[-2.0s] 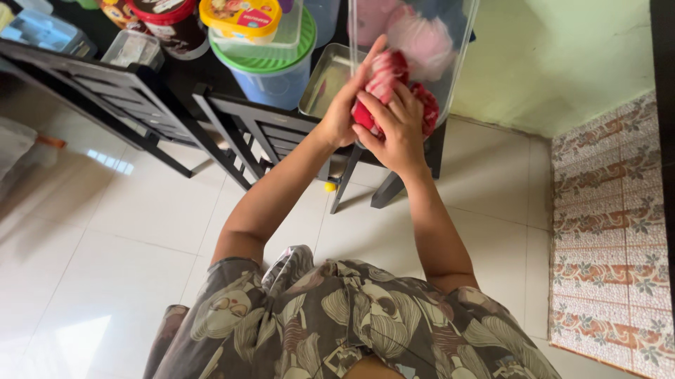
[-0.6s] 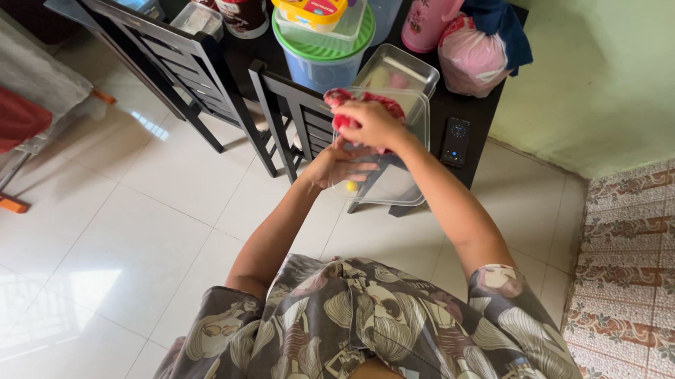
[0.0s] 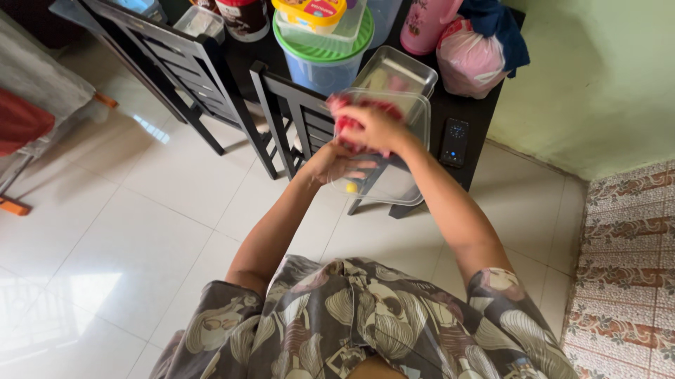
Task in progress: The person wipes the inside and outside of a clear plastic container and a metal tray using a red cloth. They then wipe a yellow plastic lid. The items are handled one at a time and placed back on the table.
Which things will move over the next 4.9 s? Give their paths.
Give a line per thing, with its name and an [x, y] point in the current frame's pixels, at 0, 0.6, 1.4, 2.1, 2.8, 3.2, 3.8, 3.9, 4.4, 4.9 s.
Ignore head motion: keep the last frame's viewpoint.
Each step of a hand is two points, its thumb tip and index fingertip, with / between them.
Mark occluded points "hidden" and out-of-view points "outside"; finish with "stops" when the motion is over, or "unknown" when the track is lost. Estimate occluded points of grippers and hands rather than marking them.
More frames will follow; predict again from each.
clear plastic container: [382, 145] [381, 137] [378, 134] [380, 131] [375, 127] [372, 117] [377, 121] [381, 117] [372, 96] [371, 58]
red checked cloth: [364, 116] [409, 92] [368, 134] [357, 143] [376, 111] [371, 126] [358, 136] [402, 95] [408, 92] [384, 128]
left hand: [353, 151]/[362, 125] [350, 146]/[354, 119] [321, 118]/[358, 120] [323, 120]/[356, 116] [327, 122]/[352, 113] [325, 117]/[348, 108] [334, 113]/[360, 102] [339, 121]/[364, 111] [324, 104]/[351, 83] [327, 80]/[343, 52]
right hand: [353, 125]/[348, 110] [380, 94]/[383, 89] [346, 153]/[345, 120] [335, 154]/[337, 123] [352, 138]/[358, 108] [357, 153]/[367, 124] [359, 156]/[359, 125] [378, 126]/[388, 95] [380, 116]/[395, 85] [374, 140]/[395, 115]

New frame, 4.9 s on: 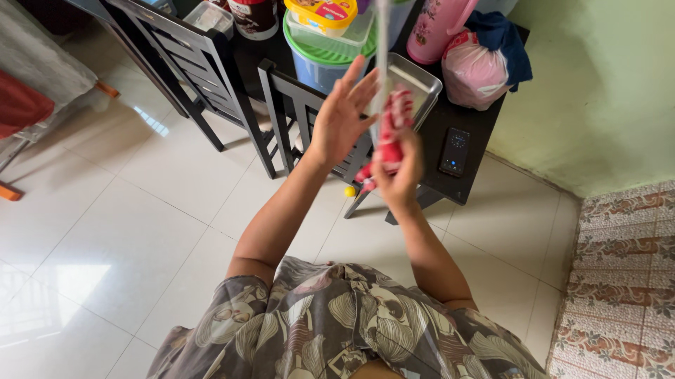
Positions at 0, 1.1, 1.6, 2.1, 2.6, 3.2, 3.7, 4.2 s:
clear plastic container: [382, 68] [385, 141] [379, 152] [380, 152] [376, 156] [379, 167] [374, 155] [371, 149]
red checked cloth: [390, 137] [410, 100] [353, 124] [372, 87] [378, 67] [387, 102] [393, 89] [424, 106]
left hand: [337, 87]/[353, 62] [354, 130]/[366, 116] [351, 151]/[363, 129] [352, 150]/[362, 123] [349, 160]/[371, 131] [366, 161]/[380, 147] [360, 153]/[380, 126] [350, 142]/[364, 117]
right hand: [380, 148]/[402, 125] [383, 126]/[389, 101] [352, 132]/[345, 108] [358, 105]/[355, 87] [363, 95]/[358, 79] [349, 117]/[363, 116] [404, 65]/[403, 77] [447, 73]/[437, 91]

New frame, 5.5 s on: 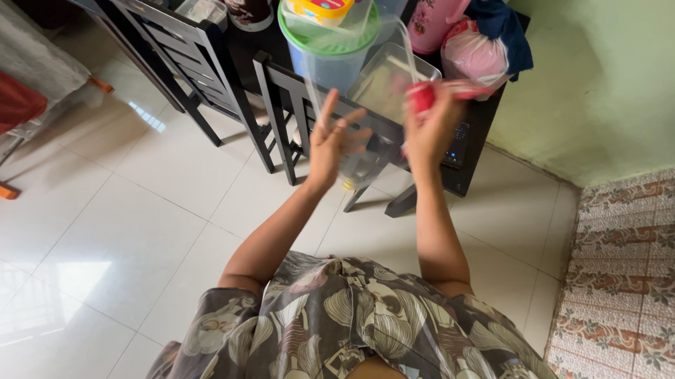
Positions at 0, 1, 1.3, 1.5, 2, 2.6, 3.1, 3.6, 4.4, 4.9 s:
clear plastic container: [356, 95] [384, 132] [381, 132] [380, 134] [376, 140] [372, 126] [371, 126] [379, 105] [422, 77] [405, 83]
red checked cloth: [432, 100] [359, 130] [354, 125] [380, 99] [350, 112] [391, 108] [373, 131] [365, 144] [384, 144] [421, 160]
left hand: [341, 122]/[330, 94] [336, 116]/[365, 114] [331, 115]/[362, 115] [346, 132]/[355, 114] [348, 139]/[355, 117] [327, 112]/[345, 103] [325, 115]/[341, 103] [329, 103]/[350, 82] [338, 84]/[359, 47] [334, 88]/[340, 64]
right hand: [405, 106]/[435, 83] [363, 130]/[362, 107] [357, 132]/[356, 113] [366, 107]/[371, 96] [342, 111]/[341, 91] [377, 101]/[386, 79] [364, 140]/[365, 115] [358, 155]/[357, 128] [375, 142]/[396, 111] [426, 138]/[418, 140]

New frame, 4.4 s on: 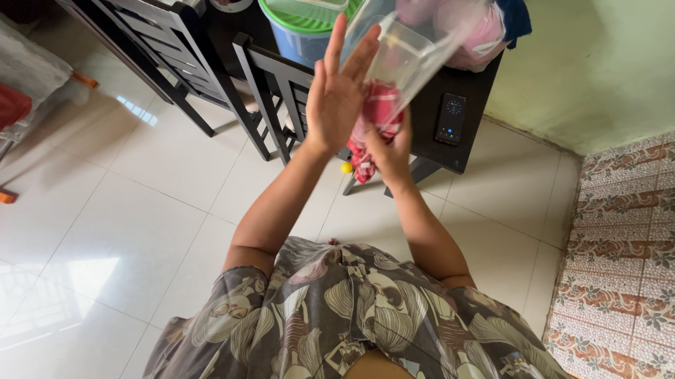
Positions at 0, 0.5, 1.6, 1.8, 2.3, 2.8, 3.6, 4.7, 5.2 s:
clear plastic container: [413, 47] [396, 55] [385, 117] [381, 120] [372, 101] [395, 2] [398, 72] [389, 82] [391, 79]
red checked cloth: [377, 124] [418, 137] [392, 81] [390, 78] [384, 83] [442, 93] [431, 115] [421, 130] [416, 124]
left hand: [320, 63]/[341, 18] [319, 67]/[325, 38] [342, 119]/[349, 94] [342, 120]/[348, 96] [336, 109]/[340, 81] [365, 40]/outside [379, 74]/[371, 45] [359, 89]/[353, 66] [359, 88]/[354, 58]
right hand: [367, 123]/[387, 87] [422, 114]/[413, 116] [355, 84]/[359, 60] [356, 81]/[356, 60] [378, 89]/[379, 67] [448, 79]/[461, 54] [446, 86]/[434, 85] [417, 102]/[421, 106] [420, 100]/[426, 98]

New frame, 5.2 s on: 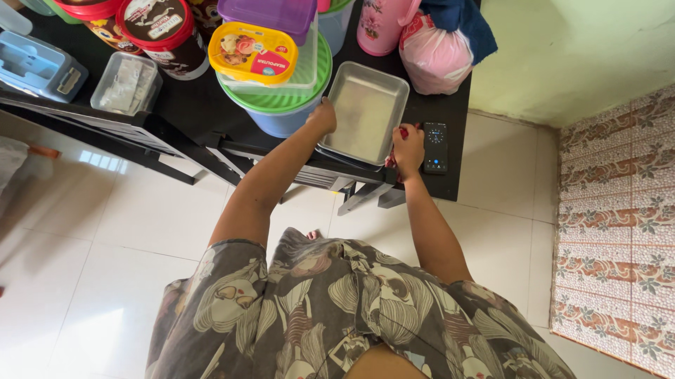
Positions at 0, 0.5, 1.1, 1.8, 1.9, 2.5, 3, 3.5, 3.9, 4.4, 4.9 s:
clear plastic container: [363, 113] [363, 113] [361, 114] [364, 116] [365, 113] [320, 134] stops
red checked cloth: [395, 151] [394, 155] [394, 189] [399, 180] [400, 181] [370, 103] [175, 94] [30, 96] [70, 91] [109, 114] [112, 117]
metal tray: [362, 116] [360, 116] [361, 115] [363, 119] [365, 116] [232, 163] stops
left hand: [332, 121]/[322, 91] [328, 129]/[324, 106] [334, 138]/[331, 130] [328, 150]/[327, 141] [336, 133]/[330, 135] [368, 101]/[376, 78] [156, 94]/[163, 90] outside outside [6, 97]/[30, 121] outside
right hand: [395, 127]/[400, 123] [394, 129]/[402, 118] [382, 144]/[383, 140] [389, 136]/[386, 136] [394, 136]/[390, 137] [375, 105]/[398, 71] [178, 94]/[150, 58] outside/[1, 70] [27, 71]/[12, 53] [70, 102]/[91, 95] [70, 113]/[100, 105]

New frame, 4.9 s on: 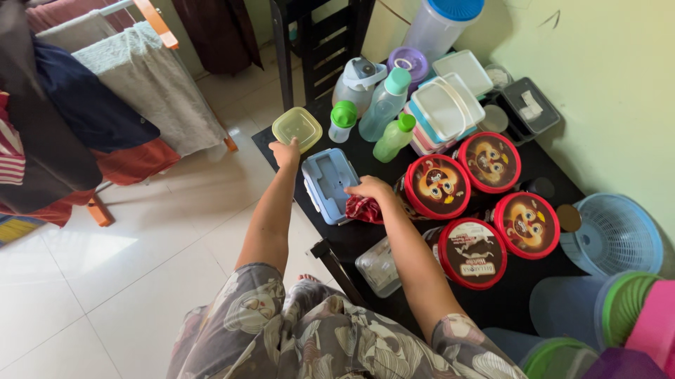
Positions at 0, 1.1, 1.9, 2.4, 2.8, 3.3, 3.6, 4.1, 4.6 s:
red checked cloth: [364, 208] [387, 254] outside outside outside outside outside outside outside
small yellow plastic container: [296, 133] [356, 206] outside outside outside outside outside outside outside
pale yellow plastic lid: [296, 128] [382, 213] outside outside outside outside outside hidden hidden
left hand: [297, 132]/[277, 137] [338, 178]/[300, 122] [517, 320]/[535, 289] outside/[580, 344] outside/[593, 348] [602, 352]/[570, 314] [599, 352]/[579, 318] outside outside
right hand: [342, 191]/[358, 190] [375, 230]/[383, 173] outside/[674, 351] outside outside outside outside outside outside

